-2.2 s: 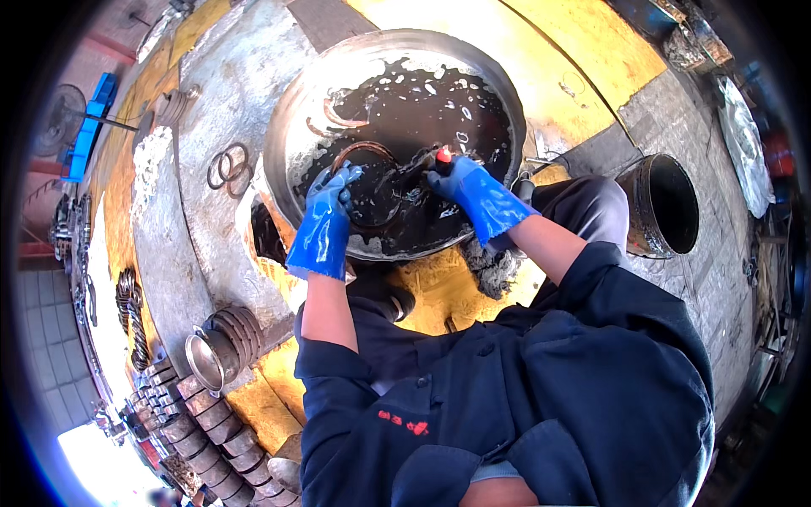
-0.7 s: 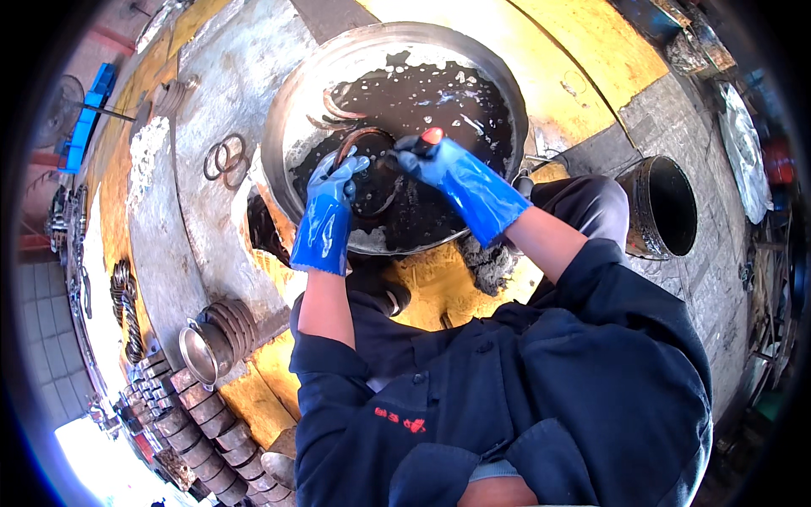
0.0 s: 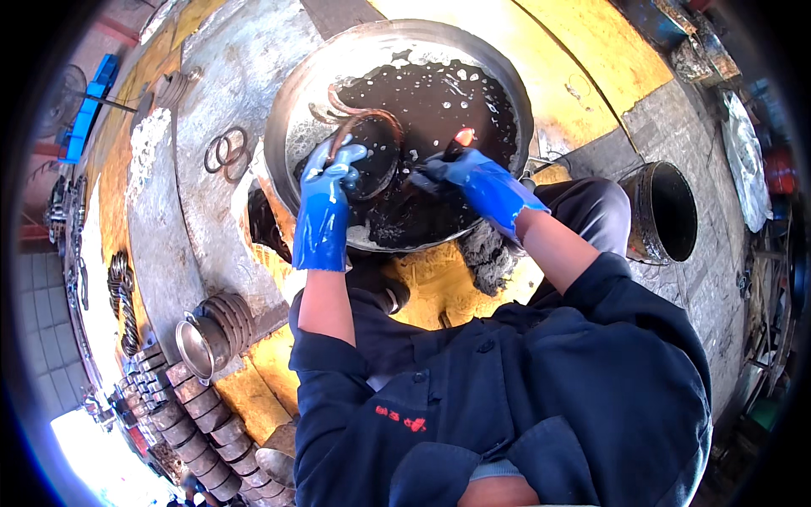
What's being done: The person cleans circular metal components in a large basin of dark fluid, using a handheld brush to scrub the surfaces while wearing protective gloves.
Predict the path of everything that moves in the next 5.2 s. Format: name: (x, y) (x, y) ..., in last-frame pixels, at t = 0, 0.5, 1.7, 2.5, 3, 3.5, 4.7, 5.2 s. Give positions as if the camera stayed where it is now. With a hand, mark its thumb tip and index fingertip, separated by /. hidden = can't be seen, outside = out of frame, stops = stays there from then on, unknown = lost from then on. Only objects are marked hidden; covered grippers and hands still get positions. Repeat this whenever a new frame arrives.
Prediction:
brush with red-tipped handle: (442, 162) (436, 152) (379, 140) (434, 157) (387, 127) (427, 167) (429, 147) (380, 139)
copper-colored metal ring: (366, 155) (377, 146) (373, 182) (355, 168) (372, 170) (362, 156) (384, 178) (373, 174)
left hand: (347, 154)/(347, 140) (348, 156)/(342, 144) (361, 160)/(360, 153) (334, 159)/(332, 152) (351, 157)/(350, 148) (351, 152)/(342, 141) (374, 169)/(373, 156) (353, 157)/(353, 151)
right hand: (428, 168)/(426, 170) (420, 155)/(426, 157) (378, 148)/(373, 133) (422, 160)/(425, 162) (384, 133)/(381, 120) (421, 161)/(420, 172) (422, 155)/(422, 146) (385, 145)/(375, 134)

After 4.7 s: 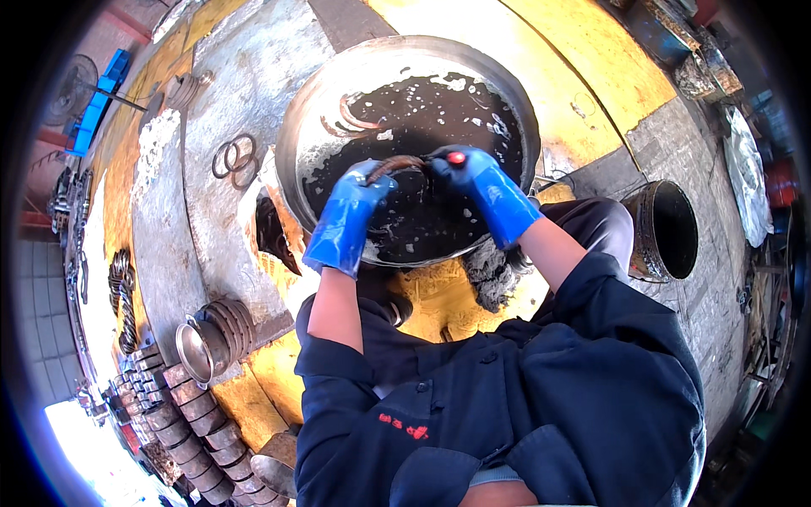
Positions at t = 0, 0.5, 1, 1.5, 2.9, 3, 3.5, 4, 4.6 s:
brush with red-tipped handle: (444, 162) (398, 151) (437, 189) (426, 158) (447, 177) (459, 176) (461, 158) (471, 164) (444, 152)
copper-colored metal ring: (398, 190) (387, 185) (376, 168) (384, 171) (367, 159) (374, 153) (404, 162) (391, 188) (379, 171)
left hand: (389, 181)/(388, 167) (369, 168)/(369, 162) (366, 160)/(363, 150) (376, 164)/(375, 153) (344, 160)/(344, 149) (345, 153)/(345, 142) (381, 167)/(362, 140) (380, 172)/(380, 168) (368, 162)/(370, 155)
right hand: (436, 170)/(436, 161) (402, 157)/(393, 146) (431, 181)/(431, 180) (419, 169)/(418, 160) (444, 171)/(441, 172) (450, 165)/(451, 169) (449, 166)/(450, 159) (463, 174)/(459, 168) (438, 153)/(433, 149)

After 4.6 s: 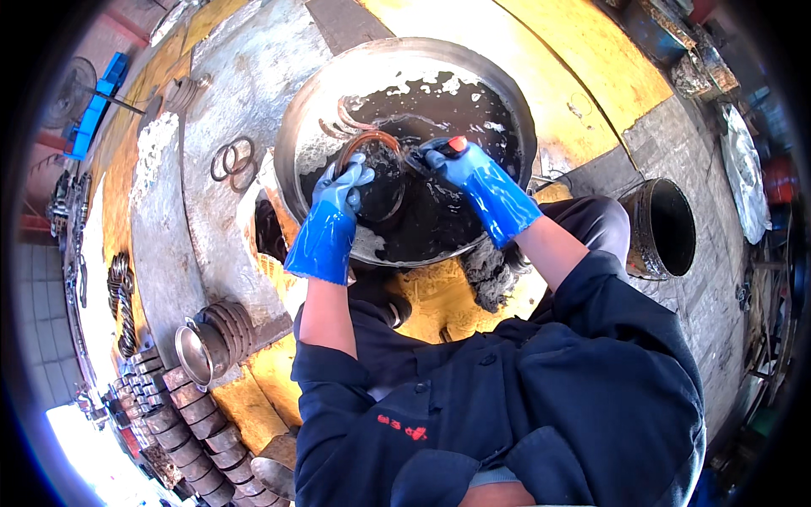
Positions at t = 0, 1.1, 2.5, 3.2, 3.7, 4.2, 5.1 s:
brush with red-tipped handle: (433, 155) (409, 197) (470, 193) (464, 197) (462, 202) (466, 213) (458, 194)
copper-colored metal ring: (370, 176) (384, 170) (378, 159) (402, 172) (246, 111) (272, 126) (272, 126)
copper-colored metal ring: (360, 114) (360, 114) (360, 114) (360, 114) (360, 114) (357, 118) (387, 166)
left hand: (359, 167)/(360, 160) (379, 169)/(381, 164) (377, 160)/(394, 159) (430, 212)/(424, 208) (286, 147)/(282, 140) (340, 117)/(332, 124) (367, 168)/(368, 166)
right hand: (428, 156)/(423, 153) (403, 192)/(398, 190) (464, 193)/(458, 180) (461, 198)/(459, 184) (463, 201)/(461, 189) (467, 214)/(465, 202) (454, 196)/(457, 194)

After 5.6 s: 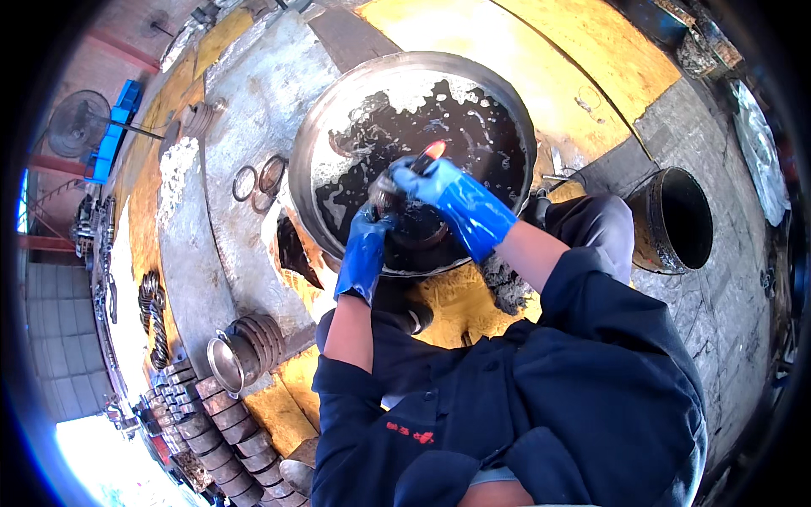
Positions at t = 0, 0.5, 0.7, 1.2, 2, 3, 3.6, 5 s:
brush with red-tipped handle: (408, 174) (437, 167) (392, 189) (436, 165) (428, 218) (448, 158) (434, 181) (452, 161)
copper-colored metal ring: (413, 213) (390, 210) (386, 219) (390, 212) (388, 222) (376, 206) (372, 203) (403, 194)
left hand: (392, 220)/(393, 206) (382, 217)/(382, 208) (376, 224)/(375, 213) (379, 220)/(380, 213) (370, 216)/(380, 218) (354, 208)/(364, 205) (361, 201)/(365, 201) (390, 206)/(386, 203)
right hand: (394, 180)/(388, 185) (425, 170)/(420, 170) (379, 194)/(371, 191) (416, 166)/(413, 173) (421, 234)/(428, 229) (438, 165)/(435, 162) (435, 169)/(428, 166) (441, 171)/(449, 165)

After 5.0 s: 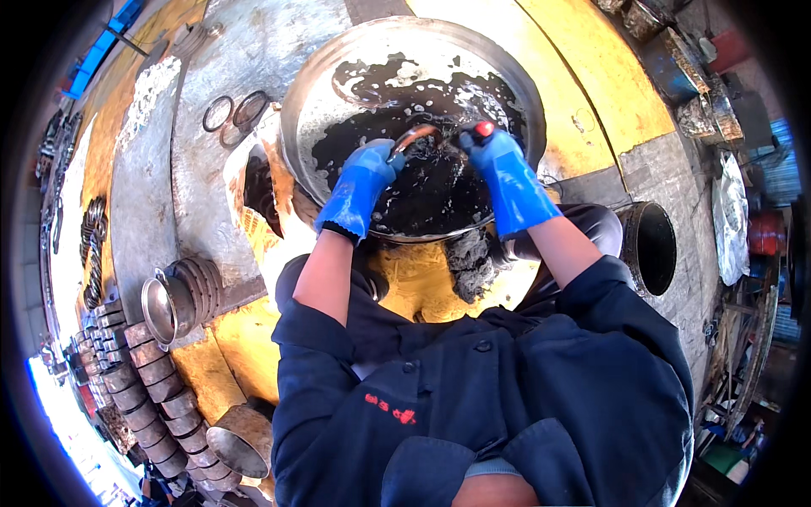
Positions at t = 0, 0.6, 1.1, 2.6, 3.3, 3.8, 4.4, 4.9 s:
brush with red-tipped handle: (471, 134) (438, 155) (449, 137) (390, 130) (437, 145) (437, 136) (452, 137) (437, 144)
copper-colored metal ring: (417, 148) (398, 155) (403, 153) (373, 165) (368, 159) (376, 154) (382, 156) (380, 147)
left hand: (399, 156)/(393, 153) (399, 146)/(397, 149) (388, 163)/(385, 155) (362, 143)/(363, 136) (359, 140)/(357, 134) (363, 139)/(363, 135) (370, 137)/(372, 133) (375, 134)/(371, 128)
right hand: (458, 139)/(465, 137) (421, 162)/(417, 158) (444, 131)/(440, 131) (390, 132)/(389, 118) (421, 152)/(422, 147) (424, 137)/(423, 138) (438, 143)/(437, 141) (421, 150)/(420, 150)

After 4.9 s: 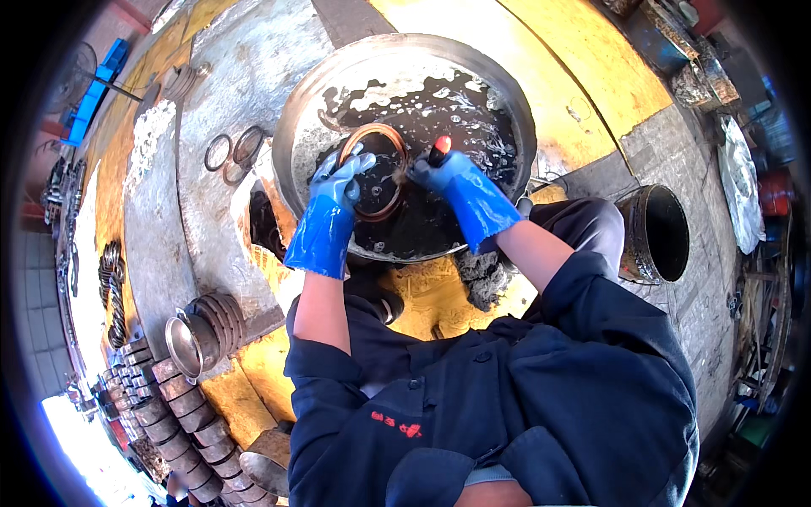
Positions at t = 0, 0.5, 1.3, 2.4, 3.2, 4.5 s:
brush with red-tipped handle: (431, 158) (407, 170) (418, 153) (450, 155) (399, 162) (423, 143)
copper-colored metal ring: (373, 171) (385, 184) (382, 174) (385, 156) (384, 191) (368, 173)
left hand: (365, 159)/(361, 153) (373, 164)/(374, 155) (375, 164)/(377, 155) (353, 163)/(345, 146) (376, 170)/(372, 161) (353, 160)/(353, 152)
right hand: (416, 167)/(416, 166) (404, 161)/(390, 151) (408, 158)/(407, 143) (428, 167)/(433, 169) (400, 160)/(392, 150) (416, 147)/(413, 141)

